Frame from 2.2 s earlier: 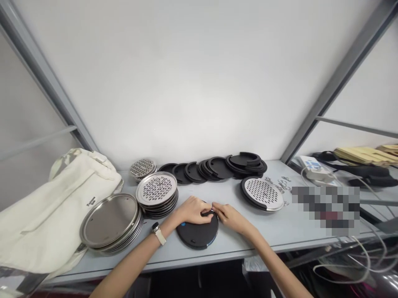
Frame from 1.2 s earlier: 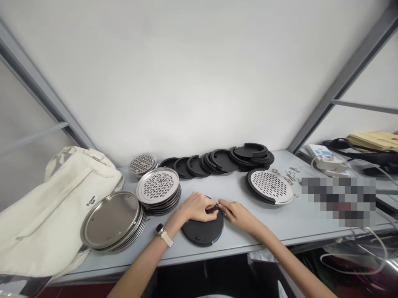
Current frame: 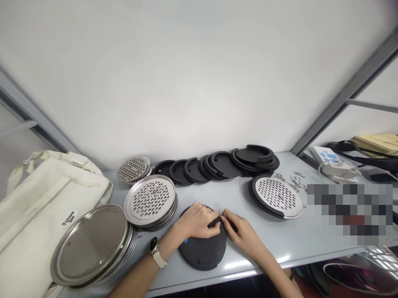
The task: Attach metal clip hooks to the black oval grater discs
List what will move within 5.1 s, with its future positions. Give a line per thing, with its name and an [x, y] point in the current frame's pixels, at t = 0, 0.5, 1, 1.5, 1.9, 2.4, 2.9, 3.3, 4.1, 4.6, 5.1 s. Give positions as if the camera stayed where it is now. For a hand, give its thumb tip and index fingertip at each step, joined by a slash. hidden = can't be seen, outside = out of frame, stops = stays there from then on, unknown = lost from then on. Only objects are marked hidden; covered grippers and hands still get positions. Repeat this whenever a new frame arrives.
left hand: [217, 223]/[212, 222] [217, 222]/[212, 222] [219, 214]/[221, 214] [221, 210]/[223, 209] [218, 220]/[214, 218] [218, 222]/[213, 221] stops

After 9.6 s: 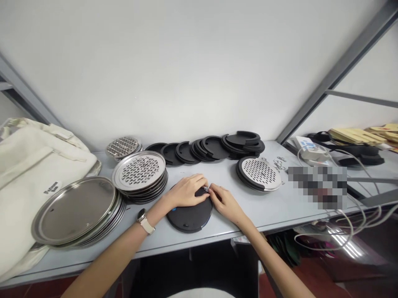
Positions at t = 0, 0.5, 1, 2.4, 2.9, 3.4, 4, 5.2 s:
black grater disc with blue dot: [190, 210] [187, 208] [189, 212] [190, 217] [191, 217] [191, 216] [191, 216] [195, 217]
black grater disc with red dot: hidden hidden hidden hidden [262, 186] hidden hidden [258, 178]
black-rimmed perforated grater disc: [259, 174] [259, 174] [259, 174] [259, 174] [256, 173] [252, 172] [247, 177] hidden

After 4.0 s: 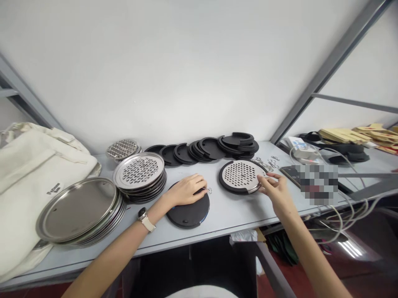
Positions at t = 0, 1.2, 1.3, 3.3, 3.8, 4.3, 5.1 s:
black grater disc with red dot: hidden [253, 177] [253, 177] [249, 186] [211, 190] [180, 182] [184, 177]
right hand: [257, 175]/[268, 175] [260, 175]/[271, 178] [258, 176]/[266, 180] [263, 173]/[256, 177] [272, 173]/[272, 172] [264, 177]/[261, 173] [265, 183]/[269, 185]

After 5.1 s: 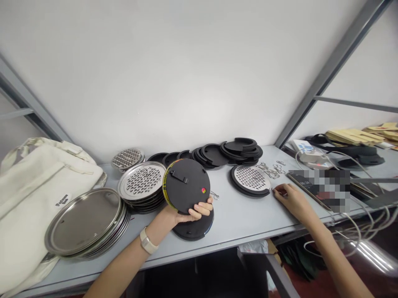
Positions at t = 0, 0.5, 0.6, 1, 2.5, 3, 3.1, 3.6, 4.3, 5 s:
black grater disc with red dot: [187, 187] [189, 198] [192, 200] hidden [192, 212] [193, 213] [192, 213] [187, 209] stops
metal clip hook: [215, 196] [215, 196] [214, 193] [211, 189] [205, 190] [206, 189] [206, 189] [209, 187] [203, 187] [207, 191]
left hand: [202, 199]/[207, 195] [202, 210]/[210, 220] [205, 214]/[213, 224] unknown
right hand: [271, 190]/[276, 192] [228, 188]/[224, 190] [214, 187]/[212, 190] [208, 182]/[210, 190] [206, 187]/[206, 187] [209, 186]/[207, 184] [209, 186]/[206, 184] [211, 184]/[208, 184] [207, 189]/[208, 194] [211, 194]/[211, 194]

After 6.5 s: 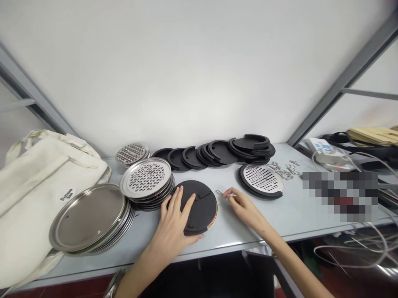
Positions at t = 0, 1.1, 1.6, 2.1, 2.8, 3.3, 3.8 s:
black grater disc with blue dot: hidden [211, 224] hidden hidden [258, 184] stops
black grater disc with red dot: [193, 207] [193, 205] [193, 209] [194, 215] stops
left hand: [200, 232]/[194, 195] [191, 219]/[189, 198] [194, 225]/[191, 202] [199, 253]/[196, 207] [209, 207]/[209, 204] [212, 191]/[214, 192] [211, 192]/[209, 192]
right hand: [225, 194]/[225, 196] [212, 198]/[227, 204] unknown

